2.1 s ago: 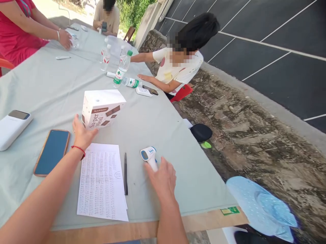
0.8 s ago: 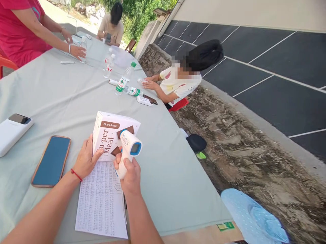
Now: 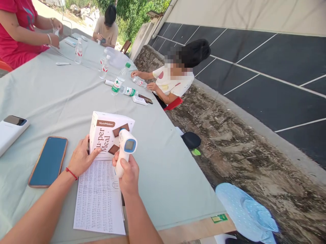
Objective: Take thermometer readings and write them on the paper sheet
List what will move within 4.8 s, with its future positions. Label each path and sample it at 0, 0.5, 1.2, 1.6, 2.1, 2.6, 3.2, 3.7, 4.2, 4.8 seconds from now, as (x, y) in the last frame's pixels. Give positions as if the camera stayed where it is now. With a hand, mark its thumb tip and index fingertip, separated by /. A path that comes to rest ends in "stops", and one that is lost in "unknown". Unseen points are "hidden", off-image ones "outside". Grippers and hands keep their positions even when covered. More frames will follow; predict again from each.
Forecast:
white and brown Super Meal box: (110, 136) (106, 120) stops
white and blue infrared thermometer: (125, 149) (163, 170) (139, 163) (141, 168) stops
black pen: (122, 199) (122, 199) (122, 199) (122, 199) (134, 180) (140, 183) (142, 193) (137, 194) stops
left hand: (100, 147)/(94, 136) (88, 142)/(76, 126) (97, 150)/(100, 147) (99, 151)/(101, 149) (99, 152)/(101, 150) (110, 165)/(111, 166) (110, 178)/(113, 174) stops
right hand: (121, 157)/(118, 158) (150, 173)/(148, 173) (138, 170)/(140, 163) (120, 173)/(122, 169) (135, 174)/(130, 167) (133, 176)/(128, 171) (120, 184)/(120, 185) stops

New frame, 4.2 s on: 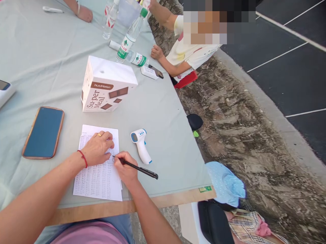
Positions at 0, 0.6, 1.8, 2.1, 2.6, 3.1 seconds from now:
black pen: (135, 167) (136, 168) (138, 166) (138, 166) (126, 167) (121, 162)
left hand: (108, 152)/(111, 150) (108, 152)/(111, 150) (108, 152)/(111, 150) (108, 152)/(111, 150) (107, 151)/(111, 149) (94, 108)/(77, 87)
right hand: (117, 158)/(116, 161) (117, 159)/(116, 161) (119, 158)/(118, 160) (118, 158)/(118, 160) (125, 152)/(120, 147) (139, 146)/(148, 139)

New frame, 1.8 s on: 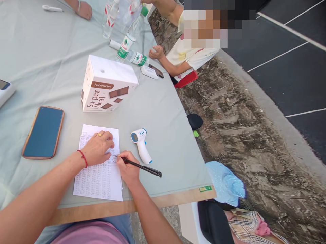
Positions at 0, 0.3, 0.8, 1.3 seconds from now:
black pen: (139, 165) (138, 165) (126, 167) (121, 162)
left hand: (108, 152)/(111, 149) (108, 152)/(111, 149) (107, 151)/(111, 149) (94, 108)/(77, 86)
right hand: (119, 157)/(118, 160) (118, 158)/(118, 160) (125, 152)/(121, 147) (139, 146)/(148, 138)

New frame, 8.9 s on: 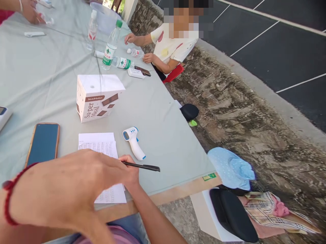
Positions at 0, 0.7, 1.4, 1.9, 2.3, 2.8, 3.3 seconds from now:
black pen: (140, 166) (135, 166) (135, 166) (136, 166) (141, 169) (127, 168) (125, 167)
left hand: (116, 200)/(115, 175) (105, 169)/(107, 162) (105, 169)/(108, 162) (105, 169)/(107, 163) (105, 169)/(107, 163) (100, 147)/(94, 159) (86, 119)/(65, 102)
right hand: (118, 160)/(118, 163) (116, 161)/(117, 165) (117, 161)/(117, 164) (119, 161)/(118, 164) (121, 160)/(120, 163) (126, 155)/(116, 148) (129, 145)/(134, 139)

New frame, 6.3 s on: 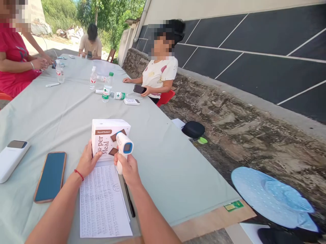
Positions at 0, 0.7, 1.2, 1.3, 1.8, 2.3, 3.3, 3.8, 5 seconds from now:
white and brown Super Meal box: (109, 140) (102, 134) (102, 134) (101, 133) (102, 133) (107, 135) stops
black pen: (128, 197) (128, 197) (128, 197) (128, 197) (128, 197) (136, 192) (144, 198) (140, 198) (141, 198)
left hand: (101, 151)/(100, 142) (96, 148)/(88, 136) (96, 148)/(89, 136) (96, 148)/(89, 136) (96, 148)/(86, 134) (107, 176)/(104, 154) (113, 188)/(114, 181) stops

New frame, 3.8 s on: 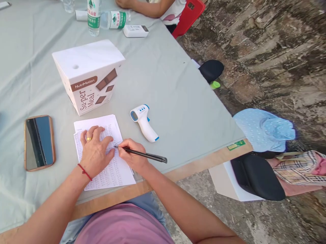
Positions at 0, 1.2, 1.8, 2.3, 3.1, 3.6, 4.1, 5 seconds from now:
white and brown Super Meal box: (90, 77) (90, 77) (90, 77) (90, 77) (90, 77) (90, 77) (82, 78) (87, 97)
white and blue infrared thermometer: (143, 121) (143, 121) (143, 121) (143, 121) (143, 121) (143, 121) (138, 118) (113, 109)
black pen: (142, 154) (143, 155) (144, 154) (144, 154) (145, 154) (124, 149) (123, 159) (123, 159)
left hand: (110, 148)/(112, 142) (111, 148)/(112, 142) (110, 148)/(112, 142) (110, 148)/(112, 142) (110, 148)/(112, 142) (107, 144)/(107, 138) (86, 104)/(70, 89) (88, 114)/(82, 106)
right hand: (121, 148)/(120, 151) (122, 149)/(122, 152) (123, 148)/(123, 151) (124, 148)/(124, 151) (125, 146)/(125, 150) (133, 138)/(120, 131) (135, 126)/(141, 114) (111, 116)/(106, 123)

